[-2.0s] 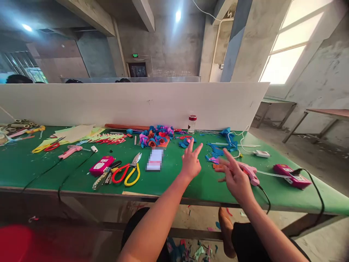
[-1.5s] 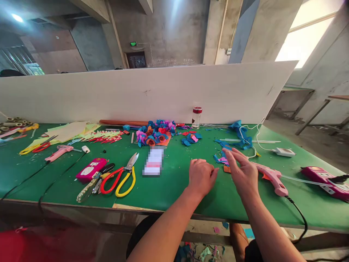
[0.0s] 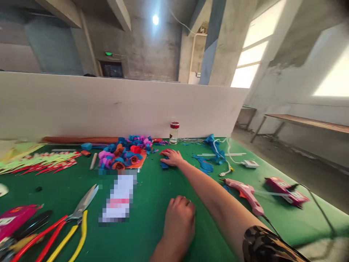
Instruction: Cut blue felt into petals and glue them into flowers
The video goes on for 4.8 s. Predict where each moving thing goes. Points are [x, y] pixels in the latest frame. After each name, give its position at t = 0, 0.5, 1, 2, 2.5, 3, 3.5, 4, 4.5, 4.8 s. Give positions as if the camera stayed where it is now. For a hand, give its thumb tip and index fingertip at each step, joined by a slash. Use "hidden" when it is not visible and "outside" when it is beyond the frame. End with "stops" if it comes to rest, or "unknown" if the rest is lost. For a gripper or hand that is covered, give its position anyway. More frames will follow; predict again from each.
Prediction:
blue felt petal: hidden hidden hidden hidden hidden hidden hidden [180, 202] [167, 200] [168, 200]
pile of blue, red and pink felt squares: [166, 162] [176, 170] stops
left hand: [189, 210]/[194, 214] [190, 199]/[192, 197] [157, 178]/[175, 173] [195, 216]/[202, 213] [186, 218]/[193, 209] [166, 189]/[167, 185] [166, 195]/[168, 190] [183, 205]/[181, 203] [170, 197]/[172, 187] [173, 198]/[175, 190]
right hand: [160, 161]/[161, 154] [178, 151]/[179, 146] [154, 204]/[151, 180] [216, 181]/[214, 183] [178, 183]/[176, 184] [190, 191]/[189, 193] [180, 189]/[180, 191] [183, 208]/[184, 207] [218, 169]/[215, 170] [195, 168]/[196, 164]

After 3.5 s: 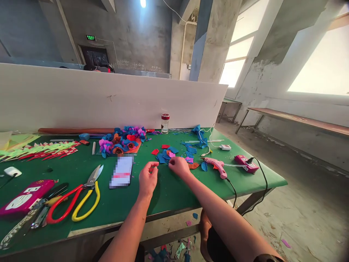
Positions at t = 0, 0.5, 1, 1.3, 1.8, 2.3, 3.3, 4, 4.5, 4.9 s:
blue felt petal: hidden [168, 170] [159, 171] [159, 171] [160, 171] [156, 173] [158, 173] [175, 184] [177, 184] [177, 178]
thin pale wire stem: hidden hidden hidden hidden [186, 152] [191, 176] [185, 191] [199, 177] hidden hidden
left hand: [158, 167]/[159, 165] [170, 172]/[169, 172] [161, 168]/[163, 163] [163, 170]/[165, 165] [161, 171]/[164, 166] [153, 170]/[157, 166] [153, 176]/[157, 179] [170, 184]/[172, 189] [172, 181]/[173, 184] [179, 179]/[178, 176]
right hand: [169, 166]/[169, 167] [169, 172]/[171, 174] [198, 150]/[196, 151] [181, 152]/[182, 149] [183, 147]/[184, 147] [185, 164]/[188, 164] [187, 194]/[188, 192] [207, 181]/[207, 182] [180, 182]/[179, 179] [177, 181]/[178, 184]

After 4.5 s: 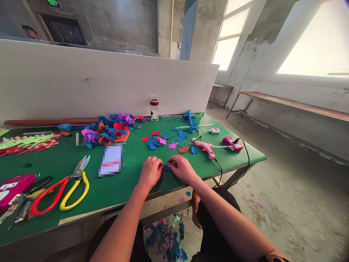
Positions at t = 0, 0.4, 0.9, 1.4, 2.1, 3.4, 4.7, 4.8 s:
pink hot glue gun: [206, 147] [206, 147] [206, 147] [206, 146] [209, 132] [177, 164] stops
left hand: [161, 166]/[163, 169] [168, 163]/[166, 161] [165, 162]/[164, 164] [165, 165]/[165, 168] [164, 165]/[164, 167] [160, 170]/[162, 173] stops
right hand: [169, 167]/[168, 163] [165, 165]/[167, 168] [167, 164]/[171, 169] [208, 150]/[212, 152] [210, 140]/[211, 140] [182, 168]/[178, 171] [181, 169]/[185, 175] unknown

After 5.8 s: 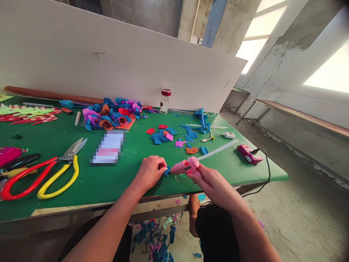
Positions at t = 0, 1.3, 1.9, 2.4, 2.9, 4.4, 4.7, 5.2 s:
pink hot glue gun: [187, 167] [190, 165] [209, 153] [226, 150] hidden [221, 151] stops
blue felt petal: [167, 170] [168, 170] [168, 168] [172, 167] [172, 171] [162, 155] [163, 157] [165, 161]
left hand: [165, 168]/[165, 172] [165, 168]/[165, 172] [167, 165]/[167, 169] [171, 163]/[169, 166] [171, 167]/[169, 170] [161, 154]/[157, 153] [161, 154]/[159, 155] [164, 159]/[161, 161]
right hand: [192, 173]/[189, 176] [195, 171]/[185, 171] [216, 155]/[210, 166] [223, 156]/[225, 159] unknown

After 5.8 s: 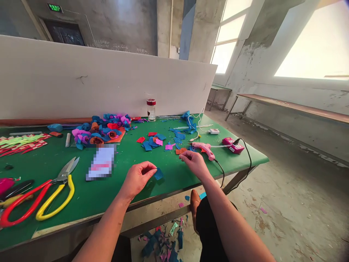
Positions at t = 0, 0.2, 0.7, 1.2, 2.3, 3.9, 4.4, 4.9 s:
blue felt petal: [159, 174] [159, 176] [159, 176] [155, 174] [161, 174] [171, 159] stops
thin pale wire stem: [189, 163] [189, 163] [188, 164] [163, 165] hidden hidden hidden hidden
left hand: [158, 170]/[156, 173] [160, 171]/[158, 174] [159, 172]/[157, 174] [154, 163]/[158, 164] [112, 185]/[112, 182] unknown
right hand: [181, 155]/[181, 159] [190, 151]/[189, 154] [194, 167]/[192, 169] [165, 169]/[167, 171] [160, 167]/[163, 170] [157, 124]/[158, 121] [162, 119]/[161, 119] [188, 97]/[187, 97]

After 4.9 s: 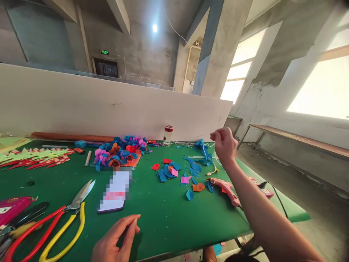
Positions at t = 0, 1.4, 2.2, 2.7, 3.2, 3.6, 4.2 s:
scissors with red and yellow handles: [64, 217] [74, 213] outside outside outside [154, 258] [74, 217]
left hand: [138, 226]/[140, 220] [75, 228]/[72, 211] outside outside outside outside [78, 222]/[69, 223]
right hand: [218, 133]/[216, 133] [191, 257]/[190, 257] [196, 259]/[193, 261] [180, 236]/[180, 237] [181, 231]/[181, 232] [179, 233]/[179, 234] [200, 226]/[197, 226]

